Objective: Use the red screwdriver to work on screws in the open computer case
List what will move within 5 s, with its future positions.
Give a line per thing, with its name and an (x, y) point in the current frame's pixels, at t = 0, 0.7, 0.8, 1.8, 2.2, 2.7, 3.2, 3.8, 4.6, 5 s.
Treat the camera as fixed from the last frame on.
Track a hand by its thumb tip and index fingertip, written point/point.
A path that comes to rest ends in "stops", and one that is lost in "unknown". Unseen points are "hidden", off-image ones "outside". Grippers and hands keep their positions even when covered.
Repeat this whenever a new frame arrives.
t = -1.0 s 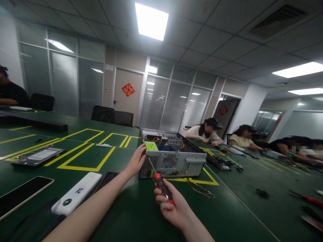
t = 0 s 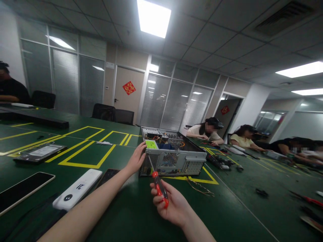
red and black screwdriver: (157, 180) (160, 180) (160, 180) (157, 180) (162, 185) (170, 198) (169, 197) (168, 197) (160, 199) (159, 199)
right hand: (160, 179)/(153, 184) (163, 177)/(160, 183) (162, 179)/(162, 185) (160, 177)/(155, 182) (164, 183)/(159, 189) (170, 196)/(168, 200) (169, 195)/(168, 199) (169, 194)/(169, 198) (160, 197)/(158, 202) (160, 197)/(156, 201)

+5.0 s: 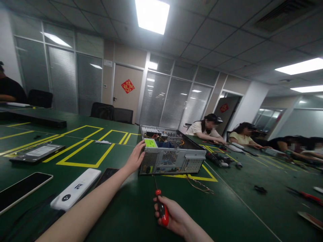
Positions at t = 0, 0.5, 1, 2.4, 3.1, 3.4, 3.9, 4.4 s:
red and black screwdriver: (159, 197) (164, 193) (161, 197) (163, 196) stops
right hand: (159, 195)/(156, 199) (166, 190)/(162, 194) (163, 193)/(157, 198) (166, 192)/(160, 197) (168, 190)/(164, 194) (165, 193)/(160, 197) (164, 192)/(162, 197) (167, 192)/(161, 195)

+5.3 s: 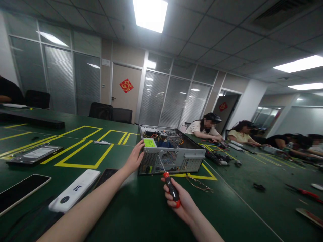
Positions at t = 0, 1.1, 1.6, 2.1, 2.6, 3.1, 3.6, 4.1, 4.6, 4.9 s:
red and black screwdriver: (168, 179) (168, 180) (168, 180) (168, 173) (169, 175) (164, 173) (167, 176) (167, 175) (168, 176) (163, 183)
right hand: (171, 178)/(164, 179) (171, 179)/(164, 179) (171, 179)/(165, 180) (179, 185)/(168, 172) (174, 178)/(168, 181) (174, 188)/(164, 176) (175, 181)/(166, 178) (174, 178)/(165, 181) (173, 180)/(166, 184) (168, 189)/(162, 192)

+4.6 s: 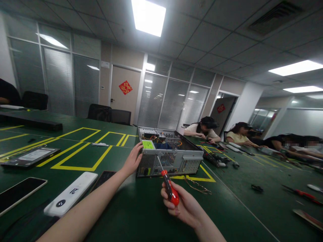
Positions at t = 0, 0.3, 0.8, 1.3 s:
red and black screwdriver: (166, 178) (161, 185) (149, 198) (149, 197)
right hand: (171, 181)/(164, 186) (166, 191)/(160, 194) (150, 200)/(149, 206) (151, 200)/(149, 206)

